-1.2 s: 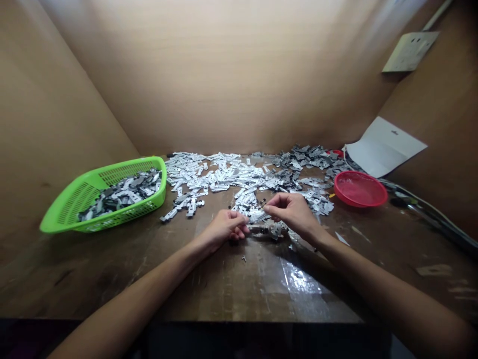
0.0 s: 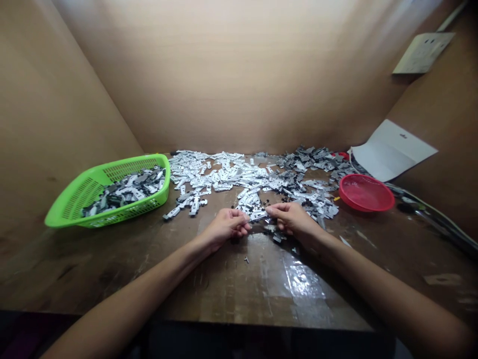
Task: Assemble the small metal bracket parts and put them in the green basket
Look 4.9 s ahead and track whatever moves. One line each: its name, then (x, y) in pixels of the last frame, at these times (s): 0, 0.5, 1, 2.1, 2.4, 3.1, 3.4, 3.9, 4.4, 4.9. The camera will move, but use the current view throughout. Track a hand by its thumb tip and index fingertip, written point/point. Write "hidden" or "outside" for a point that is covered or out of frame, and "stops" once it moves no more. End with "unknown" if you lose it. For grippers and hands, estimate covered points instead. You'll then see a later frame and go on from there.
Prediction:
bunch of assembled metal brackets: (187, 203) (187, 203) (187, 203) (187, 203) (187, 203) (187, 203) (194, 199) (197, 203) (147, 183) (149, 176)
left hand: (252, 218)/(249, 223) (251, 221)/(249, 224) (251, 219)/(249, 223) (258, 223)/(258, 222) (257, 221)/(257, 220) (154, 169)/(146, 161) (202, 204)/(188, 193) (202, 206)/(195, 203) (161, 179)/(145, 175) (158, 184)/(153, 177)
right hand: (268, 210)/(266, 213) (268, 210)/(269, 218) (268, 212)/(269, 222) (262, 215)/(263, 222) (260, 221)/(265, 228) (278, 203)/(275, 185) (280, 201)/(276, 186) (280, 202)/(273, 189) (283, 203)/(276, 189) (279, 201)/(273, 190)

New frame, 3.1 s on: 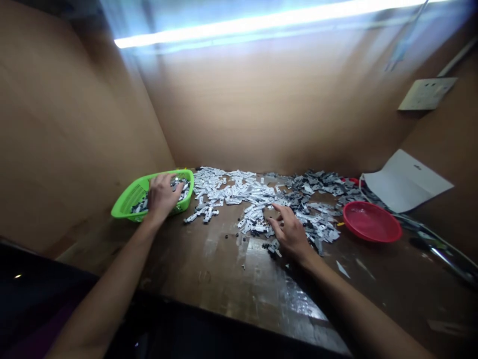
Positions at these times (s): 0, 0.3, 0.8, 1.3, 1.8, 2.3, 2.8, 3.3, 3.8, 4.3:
bunch of assembled metal brackets: (203, 212) (208, 209) (210, 212) (178, 193) (179, 188) hidden hidden hidden hidden hidden
gray metal bracket plate: hidden hidden hidden hidden hidden hidden hidden hidden (269, 210) (251, 222)
left hand: (183, 184)/(179, 177) (214, 214)/(205, 204) (214, 216)/(209, 212) (187, 191)/(177, 187) (184, 194)/(181, 188) (227, 189)/(230, 182) (236, 201)/(239, 196) (226, 211)/(230, 209) (247, 217)/(250, 215) (250, 221)/(245, 218)
right hand: (274, 220)/(273, 205) (276, 219)/(274, 205) (278, 220)/(273, 207) (280, 220)/(275, 208) (277, 219)/(273, 208) (270, 218)/(267, 211) (293, 206)/(289, 198) (285, 208)/(283, 204) (276, 210)/(270, 212) (256, 230)/(257, 236)

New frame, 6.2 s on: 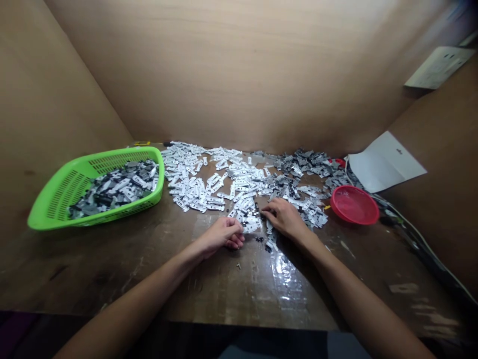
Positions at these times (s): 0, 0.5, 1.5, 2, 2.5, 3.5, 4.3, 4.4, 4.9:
right hand: (265, 213)/(263, 213) (267, 218)/(267, 218) (259, 232)/(260, 230) (260, 230)/(258, 228) (260, 229)/(258, 228) (265, 240)/(259, 239) (261, 230)/(261, 226) (254, 235)/(255, 230) (251, 237)/(248, 232)

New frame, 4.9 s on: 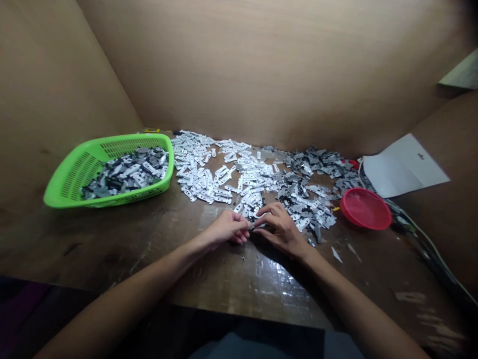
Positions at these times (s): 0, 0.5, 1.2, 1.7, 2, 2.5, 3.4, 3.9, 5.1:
silver slotted metal plate: hidden hidden hidden (283, 203) (270, 210) (261, 218) (261, 218) (260, 215) hidden
left hand: (252, 225)/(249, 231) (254, 224)/(248, 229) (253, 226)/(249, 230) (254, 223)/(249, 228) (253, 224)/(250, 228) (254, 224)/(250, 228) (254, 221)/(250, 225) (255, 220)/(249, 222) (256, 221)/(254, 222)
right hand: (258, 231)/(256, 226) (307, 195)/(303, 192) (257, 201)/(255, 203) (294, 201)/(288, 197) (282, 210)/(278, 207) (271, 216)/(269, 217) (271, 215)/(268, 219) (270, 214)/(267, 220) (286, 202)/(283, 201)

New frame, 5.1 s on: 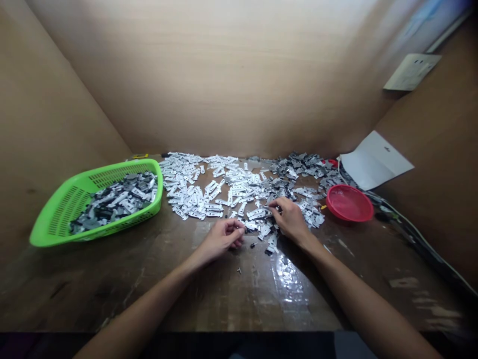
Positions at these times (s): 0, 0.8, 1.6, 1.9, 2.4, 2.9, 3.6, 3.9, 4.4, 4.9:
left hand: (246, 230)/(245, 232) (247, 231)/(247, 233) (235, 221)/(231, 223) (236, 222)/(232, 225) (240, 228)/(237, 231) (243, 234)/(239, 237) stops
right hand: (273, 208)/(270, 208) (257, 225)/(254, 219) (254, 230)/(250, 228) (251, 231)/(248, 232) (264, 219)/(258, 217) (260, 226)/(261, 226) (257, 229)/(256, 225) (260, 220)/(255, 219) (257, 225)/(256, 229) (258, 225)/(255, 224)

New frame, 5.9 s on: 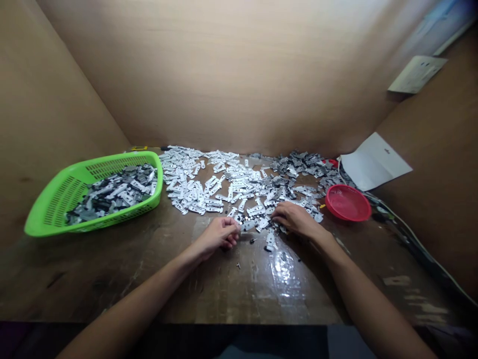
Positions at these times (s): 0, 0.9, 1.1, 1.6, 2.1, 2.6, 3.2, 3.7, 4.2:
silver slotted metal plate: hidden hidden hidden hidden hidden (254, 211) (262, 206) (249, 225) (249, 226)
right hand: (276, 219)/(273, 219) (276, 212)/(272, 210) (273, 214)/(270, 212) (248, 235)/(244, 231) (262, 212)/(254, 210) (260, 214)/(257, 215) (272, 209)/(268, 205) (258, 223)/(256, 220) (256, 224)/(254, 221)

